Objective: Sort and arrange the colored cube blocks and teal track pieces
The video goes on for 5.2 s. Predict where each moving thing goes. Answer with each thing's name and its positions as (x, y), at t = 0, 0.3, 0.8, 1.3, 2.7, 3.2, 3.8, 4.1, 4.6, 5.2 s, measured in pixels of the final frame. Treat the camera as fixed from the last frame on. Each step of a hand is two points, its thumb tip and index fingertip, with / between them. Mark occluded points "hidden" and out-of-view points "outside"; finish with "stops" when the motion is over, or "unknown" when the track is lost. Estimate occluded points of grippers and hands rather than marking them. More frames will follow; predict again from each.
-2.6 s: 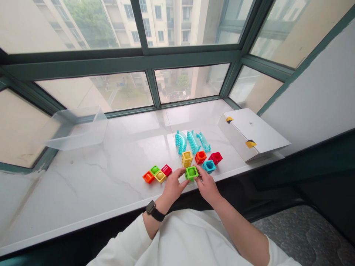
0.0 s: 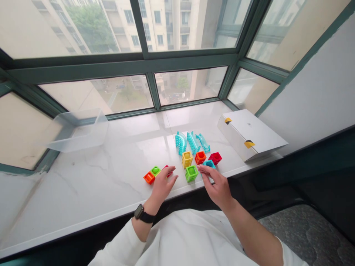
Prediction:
orange cube block: (149, 178) hidden hidden hidden hidden (149, 178) (138, 177) (140, 172) (157, 173) (175, 174)
left hand: (176, 175)/(175, 168) (162, 175)/(158, 167) (163, 177)/(159, 168) (163, 177)/(159, 167) (164, 178)/(159, 167) (150, 182)/(147, 175) (140, 178)/(136, 176) (135, 172)/(139, 169) (155, 171)/(160, 166) (173, 172)/(177, 169)
right hand: (204, 174)/(199, 167) (195, 163)/(188, 157) (186, 159)/(183, 154) (186, 158)/(182, 154) (178, 161)/(175, 154) (161, 181)/(155, 172) (160, 182)/(155, 176) (157, 180)/(152, 166) (163, 177)/(157, 165) (181, 175)/(171, 164)

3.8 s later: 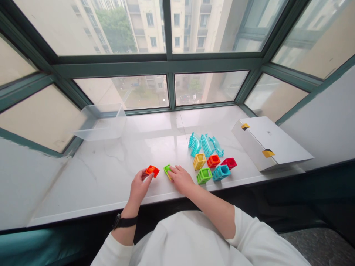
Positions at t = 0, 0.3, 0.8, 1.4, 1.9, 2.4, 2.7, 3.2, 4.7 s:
orange cube block: (153, 171) (157, 167) (177, 170) (194, 174) (224, 159) (226, 151) (218, 155) stops
left hand: (153, 173)/(149, 170) (151, 166)/(154, 164) (172, 168)/(176, 164) (189, 172)/(193, 169) (212, 167)/(211, 156) (208, 157)/(210, 149) (202, 158)/(203, 151) (174, 163)/(172, 157) (168, 168)/(168, 164)
right hand: (172, 179)/(167, 173) (170, 177)/(167, 163) (180, 175)/(176, 163) (197, 175)/(191, 163) (227, 164)/(221, 153) (230, 156)/(221, 145) (222, 158)/(213, 150) (221, 161)/(212, 153) (217, 162)/(210, 153)

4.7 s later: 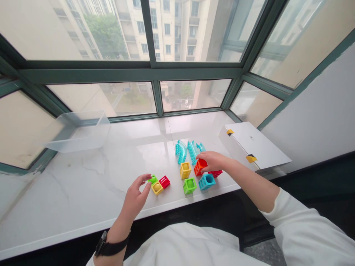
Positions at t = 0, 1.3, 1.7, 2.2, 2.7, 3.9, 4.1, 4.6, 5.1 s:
green cube block: (153, 180) (153, 180) (153, 180) (153, 182) (153, 181) (142, 185) (138, 181) (150, 178) (204, 168)
left hand: (151, 182)/(151, 176) (148, 185)/(151, 179) (149, 182)/(150, 177) (154, 186)/(154, 179) (148, 188)/(154, 181) (138, 189)/(139, 188) (137, 184)/(134, 184) (148, 186)/(144, 185) (178, 192)/(176, 179)
right hand: (203, 171)/(196, 161) (201, 172)/(200, 172) (202, 174)/(195, 168) (181, 176)/(174, 170) (155, 194)/(156, 178) (156, 193)/(156, 183) (155, 192)/(155, 183) (152, 187)/(153, 168) (203, 175)/(208, 165)

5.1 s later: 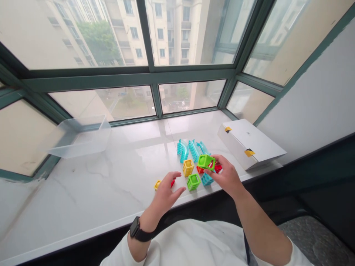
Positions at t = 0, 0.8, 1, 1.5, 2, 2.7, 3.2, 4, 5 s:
green cube block: (206, 163) (203, 173) (202, 173) (200, 174) (196, 176) stops
left hand: (183, 187)/(181, 176) (194, 188)/(190, 175) (194, 186)/(190, 176) (194, 186)/(191, 177) (194, 186)/(191, 178) (194, 187)/(191, 178) (194, 187)/(191, 176) (193, 187)/(191, 176) (162, 190)/(160, 180)
right hand: (206, 169)/(209, 159) (207, 178)/(202, 167) (206, 178)/(202, 167) (204, 179)/(199, 168) (202, 180)/(196, 169) (201, 181)/(195, 171) (201, 181)/(195, 172) (201, 181)/(193, 168) (168, 189)/(161, 179)

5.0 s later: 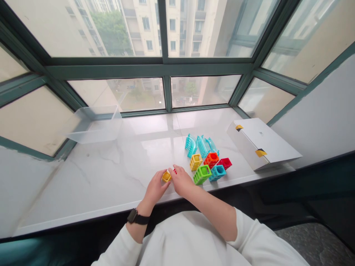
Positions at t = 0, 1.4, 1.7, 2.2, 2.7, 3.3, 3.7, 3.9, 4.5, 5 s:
yellow cube block: (166, 177) (162, 173) (168, 177) (190, 173) (211, 147) (200, 152) (199, 152) (199, 154) (198, 156) (198, 157)
left hand: (169, 181)/(168, 171) (157, 175)/(157, 166) (165, 184)/(163, 167) (188, 182)/(188, 164) (190, 162)/(188, 154) (195, 165)/(192, 152) (195, 165)/(193, 154) stops
right hand: (175, 181)/(169, 170) (168, 179)/(164, 164) (177, 182)/(170, 169) (197, 176)/(190, 164) (218, 151)/(211, 140) (206, 156)/(199, 146) (204, 156)/(198, 146) (205, 157)/(198, 147) (203, 158)/(197, 150) (202, 160)/(195, 150)

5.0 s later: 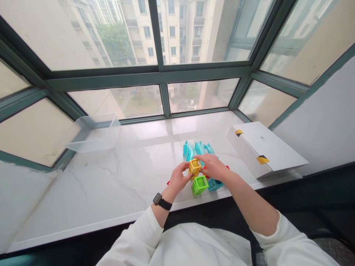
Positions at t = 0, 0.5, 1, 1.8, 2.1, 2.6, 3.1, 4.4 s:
red cube block: (168, 183) (168, 183) (170, 183) (172, 185) (168, 183) (165, 189) (183, 184) (249, 167)
left hand: (194, 174)/(192, 165) (194, 173)/(192, 166) (189, 171)/(186, 162) (174, 190)/(174, 179) (170, 185)/(167, 175) (166, 192)/(163, 178) (180, 186)/(179, 174) (214, 183)/(220, 175)
right hand: (200, 169)/(193, 158) (199, 170)/(192, 156) (199, 171)/(193, 152) (195, 178)/(191, 167) (195, 181)/(187, 175) (176, 192)/(172, 186) (189, 189)/(186, 180) (246, 173)/(245, 159)

